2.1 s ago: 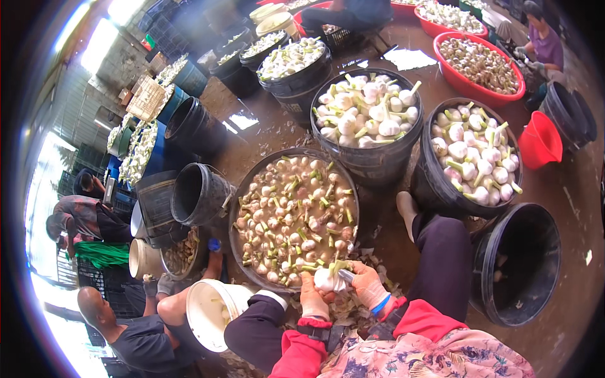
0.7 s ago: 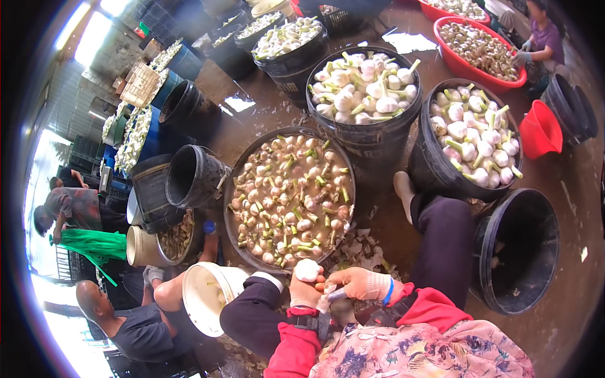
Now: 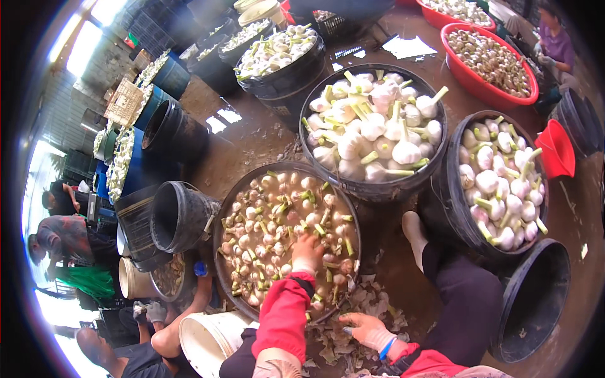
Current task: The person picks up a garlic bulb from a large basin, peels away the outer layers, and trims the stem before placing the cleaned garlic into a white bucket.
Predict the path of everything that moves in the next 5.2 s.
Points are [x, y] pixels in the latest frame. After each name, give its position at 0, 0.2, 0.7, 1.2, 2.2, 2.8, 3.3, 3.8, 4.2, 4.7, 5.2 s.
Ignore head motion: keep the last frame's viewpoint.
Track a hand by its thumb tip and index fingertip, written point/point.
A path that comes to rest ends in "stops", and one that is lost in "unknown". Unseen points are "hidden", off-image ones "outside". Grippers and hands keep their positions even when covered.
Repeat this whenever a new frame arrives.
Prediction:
small metal knife: [349, 330] [350, 326] [341, 328] [367, 314] [366, 322] [361, 315] [350, 332] [359, 308] [354, 326] [366, 314] [343, 327]
garlic bulb: hidden hidden [334, 318] [363, 315] [344, 327] [339, 320] [326, 331] [345, 361] [344, 340] [341, 322] [331, 332]
left hand: [320, 247]/[315, 238] [320, 258]/[315, 252] [329, 309]/[335, 312] [355, 342]/[338, 327] [325, 335]/[356, 322] [344, 327]/[344, 311] [338, 335]/[319, 317] [339, 377]/[349, 341] [343, 347]/[332, 321] [322, 327]/[330, 317] [314, 335]/[321, 324]
right hand: [351, 330]/[341, 319] [347, 324]/[345, 315] [335, 329]/[335, 309] [361, 316]/[363, 303] [360, 319]/[353, 305] [357, 315]/[352, 303] [344, 333]/[339, 324] [362, 307]/[359, 301] [349, 327]/[344, 316] [368, 310]/[367, 303] [344, 327]/[337, 314]

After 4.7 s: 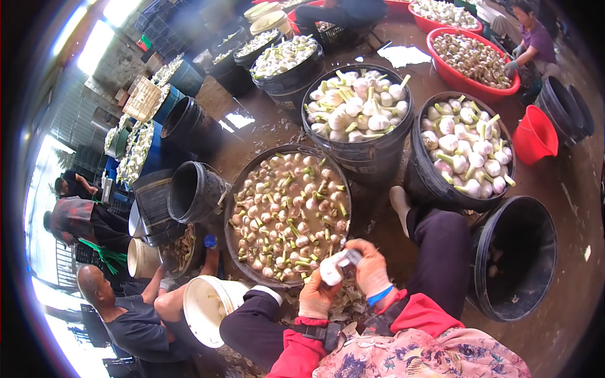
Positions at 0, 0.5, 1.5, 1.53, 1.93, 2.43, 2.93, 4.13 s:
small metal knife: [351, 257] [332, 274] [337, 272] [336, 273] [339, 270] [338, 273] [327, 272] [352, 280]
garlic bulb: [331, 272] [321, 279] [321, 277] [320, 277] [333, 283] [332, 282] [299, 278] hidden
left hand: [313, 275]/[321, 268] [306, 280]/[313, 273] [315, 286]/[313, 272] [314, 285]/[312, 272] [324, 290]/[325, 280] [327, 292]/[332, 284] [288, 281]/[299, 272] [255, 216]/[253, 214]
right hand: [352, 254]/[350, 246] [332, 273]/[327, 261] [341, 275]/[334, 258] [338, 275]/[332, 257] [339, 270]/[336, 256] [337, 273]/[333, 260] [345, 279]/[335, 271] [347, 281]/[346, 283]

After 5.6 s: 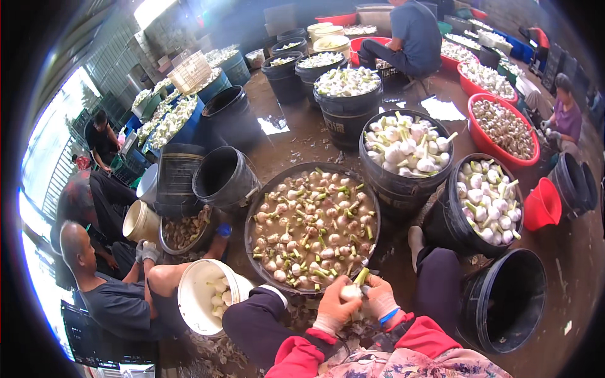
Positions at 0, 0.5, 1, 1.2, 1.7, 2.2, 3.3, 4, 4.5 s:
small metal knife: [365, 289] [364, 289] [366, 286] [366, 285] [341, 301] [362, 295] hidden [351, 310] [353, 283]
garlic bulb: [351, 293] [349, 292] [335, 288] [326, 290] [328, 295] [336, 301] hidden hidden hidden
garlic bulb: hidden hidden hidden hidden hidden hidden hidden [307, 228] [333, 285]
left hand: [355, 297]/[346, 278] [357, 303]/[335, 280] [345, 289]/[331, 281] [310, 279]/[318, 281] [322, 285]/[322, 287] [324, 295]/[332, 286] [270, 228]/[271, 226] [304, 223]/[313, 226] [325, 280]/[333, 274]
right hand: [360, 287]/[356, 279] [360, 287]/[358, 278] [347, 294]/[344, 285] [364, 280]/[363, 273] [342, 302]/[342, 285] [368, 296]/[365, 284] [358, 317]/[349, 310] [351, 309]/[349, 305] [357, 284]/[352, 267]

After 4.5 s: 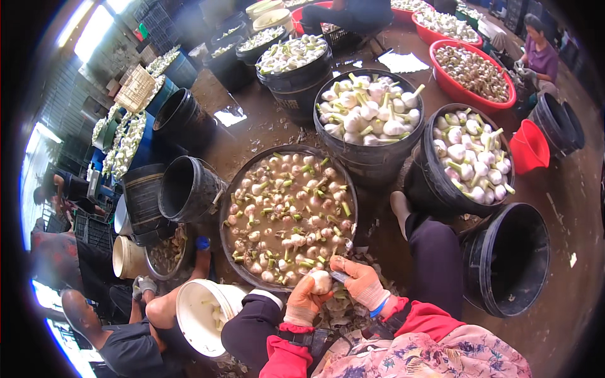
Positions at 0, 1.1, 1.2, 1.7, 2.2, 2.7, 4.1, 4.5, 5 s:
small metal knife: [339, 277] [341, 267] [342, 281] [347, 280] [343, 291] [340, 292] stops
garlic bulb: [320, 283] [324, 285] [321, 284] [342, 302] [319, 291] [326, 294] [325, 293] [323, 292] [320, 291]
left hand: [308, 280]/[317, 269] [321, 294]/[315, 276] [322, 291]/[312, 276] [330, 307]/[340, 286] [313, 293]/[308, 278] [341, 299]/[323, 287] [333, 297]/[314, 275] [329, 302]/[304, 272] [323, 301]/[306, 275]
right hand: [343, 277]/[334, 260] [353, 268]/[350, 258] [342, 279]/[338, 265] [349, 281]/[338, 266] [343, 287]/[331, 279] [338, 294]/[335, 278] [336, 296]/[331, 274] [357, 294]/[348, 284] [339, 287]/[331, 273]

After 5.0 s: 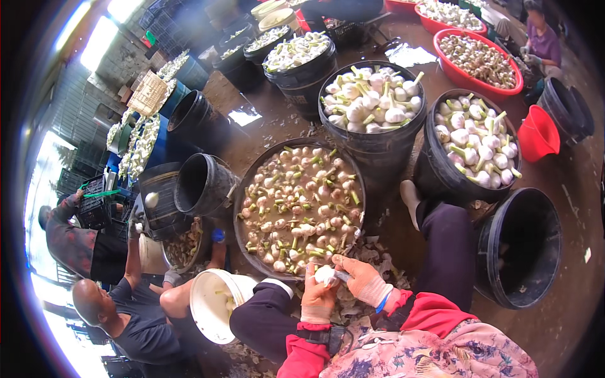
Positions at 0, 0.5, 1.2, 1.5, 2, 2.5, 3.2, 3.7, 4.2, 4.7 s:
small metal knife: [341, 275] [342, 279] [354, 286] [357, 288] [357, 287] [356, 263] [361, 257] [354, 259] [348, 280] [346, 288]
garlic bulb: [325, 276] [335, 281] [305, 265] [187, 180] hidden hidden hidden hidden hidden hidden
garlic bulb: hidden hidden hidden hidden hidden [327, 238] [350, 266] [333, 265] [329, 272] [335, 260]
left hand: [328, 285]/[313, 261] [338, 288]/[316, 262] [302, 268]/[302, 262] [189, 195]/[201, 194] [271, 213]/[265, 214] [319, 239]/[318, 233] [358, 278]/[345, 254] [309, 267]/[322, 258] [304, 262]/[325, 260] [330, 262]/[329, 250]
right hand: [345, 272]/[336, 258] [346, 278]/[338, 262] [370, 287]/[359, 284] [363, 286]/[358, 283] [353, 286]/[352, 281] [349, 261]/[357, 240] [354, 258]/[350, 243] [348, 262]/[341, 246] [342, 281]/[341, 276] [341, 290]/[337, 286]

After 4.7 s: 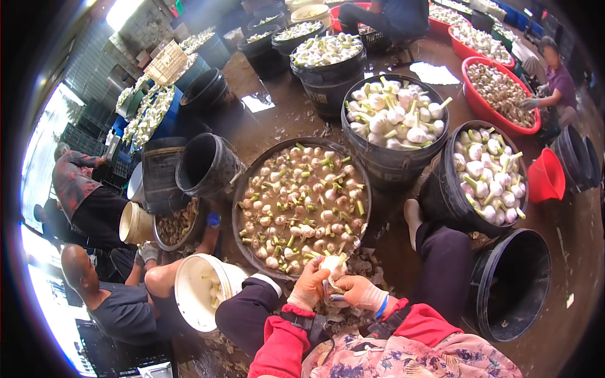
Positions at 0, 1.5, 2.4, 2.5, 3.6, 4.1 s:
small metal knife: [337, 298] [346, 279] [343, 283] [344, 282] [354, 275] [332, 294]
garlic bulb: [332, 268] [327, 284] [332, 292] [333, 290] [331, 292] [321, 289]
left hand: [327, 269]/[326, 257] [311, 288]/[322, 273] [327, 290]/[327, 277] [327, 288]/[327, 275] [315, 279]/[324, 272] [306, 277]/[318, 276]
right hand: [333, 299]/[329, 294] [347, 276]/[344, 262] [348, 285]/[338, 272] [349, 283]/[339, 270] [351, 275]/[351, 271] [329, 292]/[327, 280]

